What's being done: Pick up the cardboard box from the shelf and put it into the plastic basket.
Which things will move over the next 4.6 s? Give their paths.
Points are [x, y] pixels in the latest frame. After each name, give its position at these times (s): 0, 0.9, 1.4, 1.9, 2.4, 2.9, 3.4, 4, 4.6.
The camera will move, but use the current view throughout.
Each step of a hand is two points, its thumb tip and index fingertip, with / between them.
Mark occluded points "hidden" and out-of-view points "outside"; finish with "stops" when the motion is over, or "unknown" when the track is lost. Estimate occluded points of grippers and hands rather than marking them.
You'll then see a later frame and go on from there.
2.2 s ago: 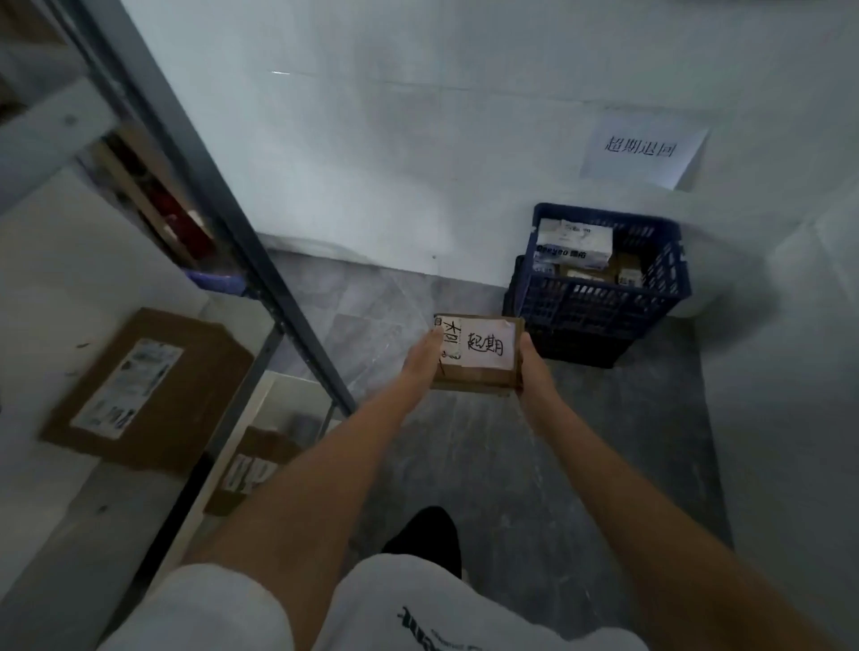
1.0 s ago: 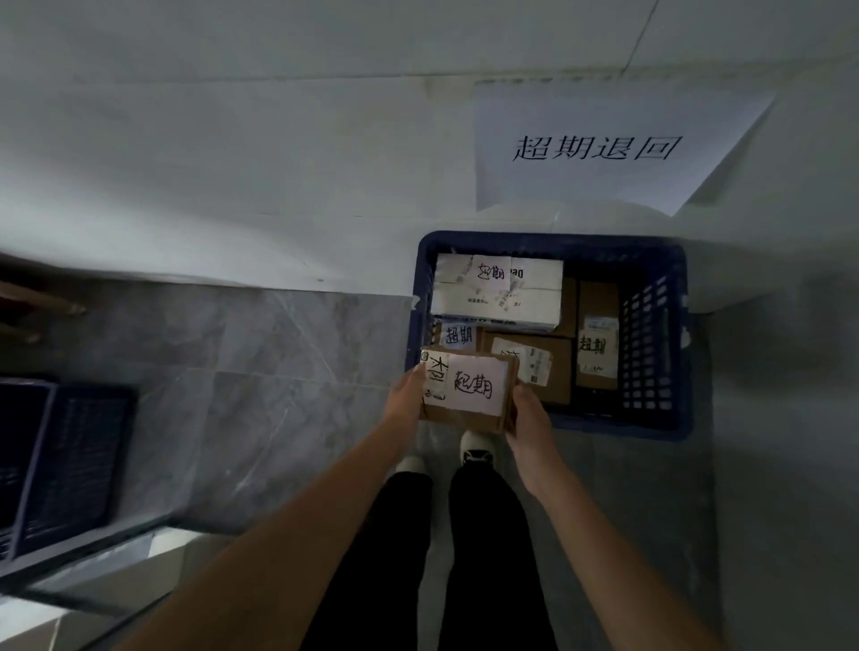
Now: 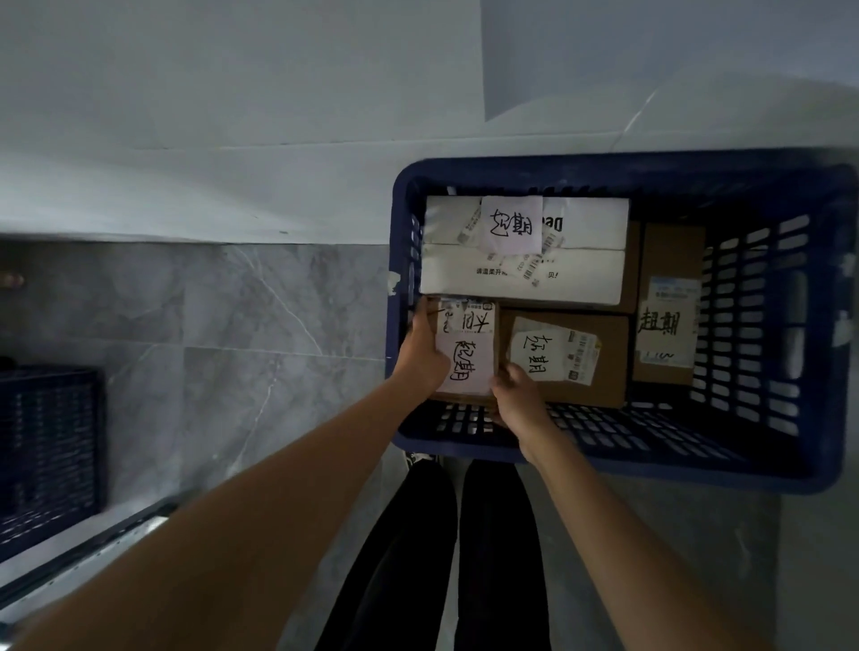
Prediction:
left hand: [436, 356]/[420, 295] [424, 328]/[418, 241] unknown
right hand: [495, 374]/[498, 359] [488, 280]/[506, 229] unknown

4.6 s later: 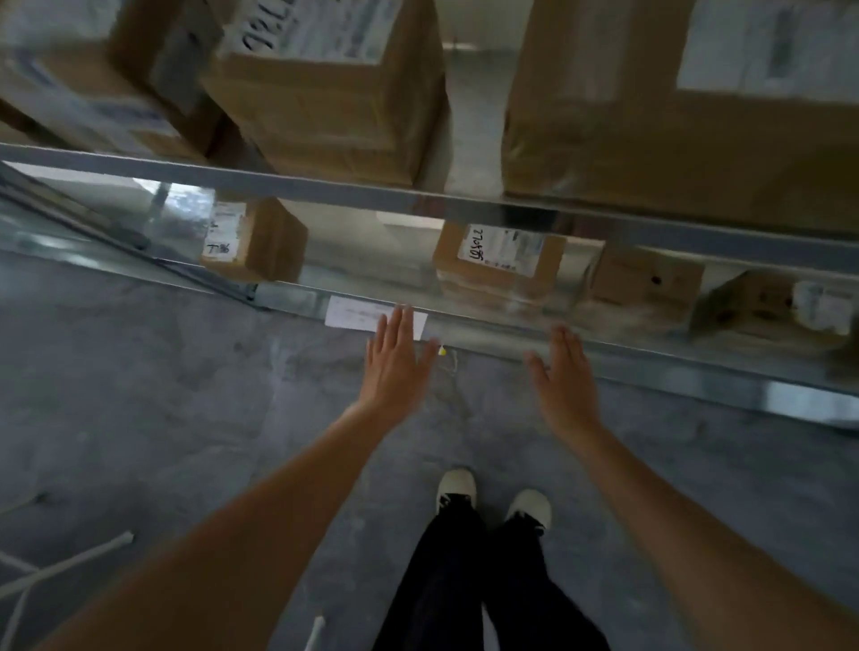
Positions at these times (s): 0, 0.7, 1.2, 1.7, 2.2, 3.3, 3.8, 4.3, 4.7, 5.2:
oblong cardboard box marked 270585: [498, 258] [496, 270] [490, 301] [476, 281] [453, 267] stops
cardboard box with bold handwritten white note: [644, 285] [644, 285] [644, 285] [644, 285] [644, 285] [625, 318] [624, 339] [616, 365] [603, 386] [597, 387]
left hand: [432, 339]/[404, 304] [430, 270]/[436, 271] [414, 302]/[427, 302] [402, 279]/[417, 276] [408, 270]/[380, 260] [557, 292]/[577, 297] [591, 332]/[568, 334] [610, 392]/[604, 408] [549, 320]/[574, 360] [556, 360]/[570, 379]
right hand: [531, 353]/[555, 327] [545, 284]/[541, 281] [552, 331]/[549, 321] [532, 299]/[522, 293] [509, 278]/[530, 267] [715, 325]/[679, 325] [682, 322]/[675, 311] [611, 355]/[653, 334] [620, 381]/[612, 348] [674, 365]/[651, 381]

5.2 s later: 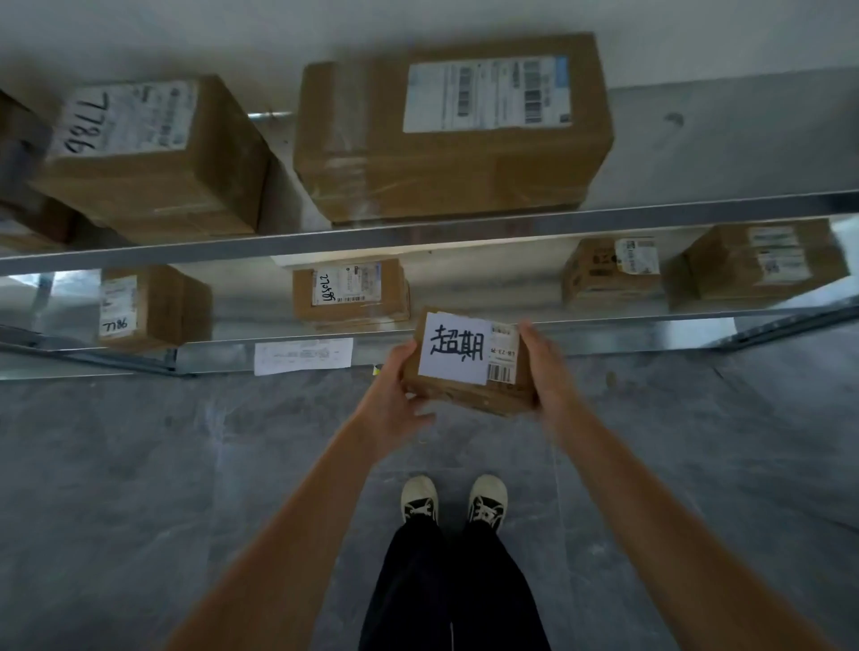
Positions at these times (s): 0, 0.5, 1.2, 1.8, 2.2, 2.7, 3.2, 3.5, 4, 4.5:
cardboard box with bold handwritten white note: [470, 360] [505, 388] outside outside outside outside outside outside outside outside
left hand: [420, 346]/[444, 359] [440, 360]/[469, 365] outside outside outside outside outside outside outside outside
right hand: [512, 327]/[508, 344] [591, 377]/[552, 378] outside outside outside outside outside outside outside outside

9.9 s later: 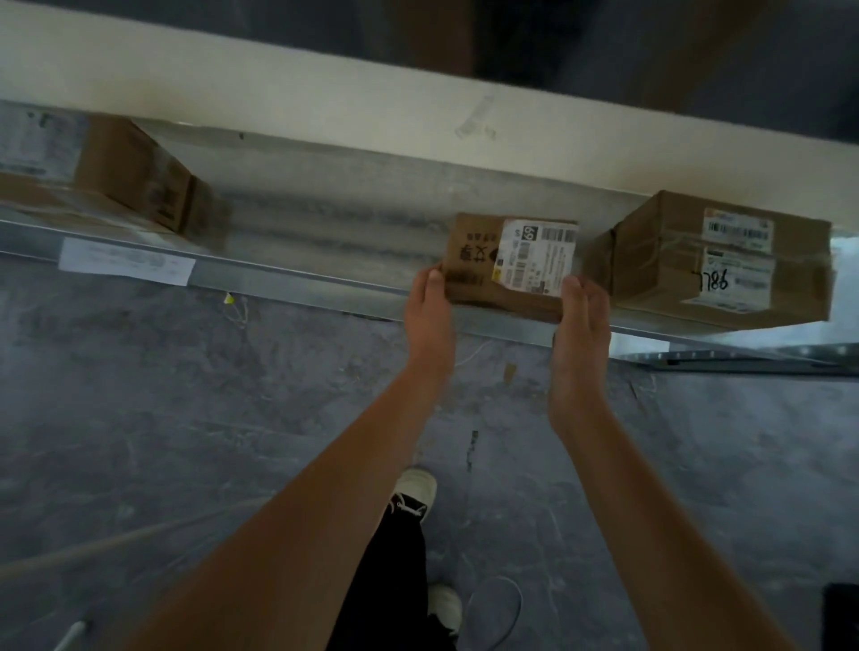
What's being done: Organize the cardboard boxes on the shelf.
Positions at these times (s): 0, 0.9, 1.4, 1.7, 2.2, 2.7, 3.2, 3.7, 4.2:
small printed cardboard box with shipping label: [511, 263] [494, 245] [506, 237] [459, 227] [448, 221] stops
taped cardboard box with two labels marked 7786: [722, 263] [722, 263] [722, 263] [722, 263] [722, 263] [732, 256] [768, 296] [784, 323] [794, 289]
left hand: [435, 275]/[455, 271] [442, 248]/[435, 240] [470, 257]/[448, 228] [416, 239]/[410, 234] [596, 277]/[566, 247] [661, 270]/[653, 235] [686, 305]/[691, 267] [700, 279]/[728, 327] [778, 290]/[756, 273]
right hand: [567, 281]/[561, 277] [543, 294]/[544, 276] [539, 285]/[545, 277] [466, 272]/[502, 247] [734, 305]/[772, 298] [817, 290]/[783, 302] outside/[846, 362] outside outside/[854, 340]

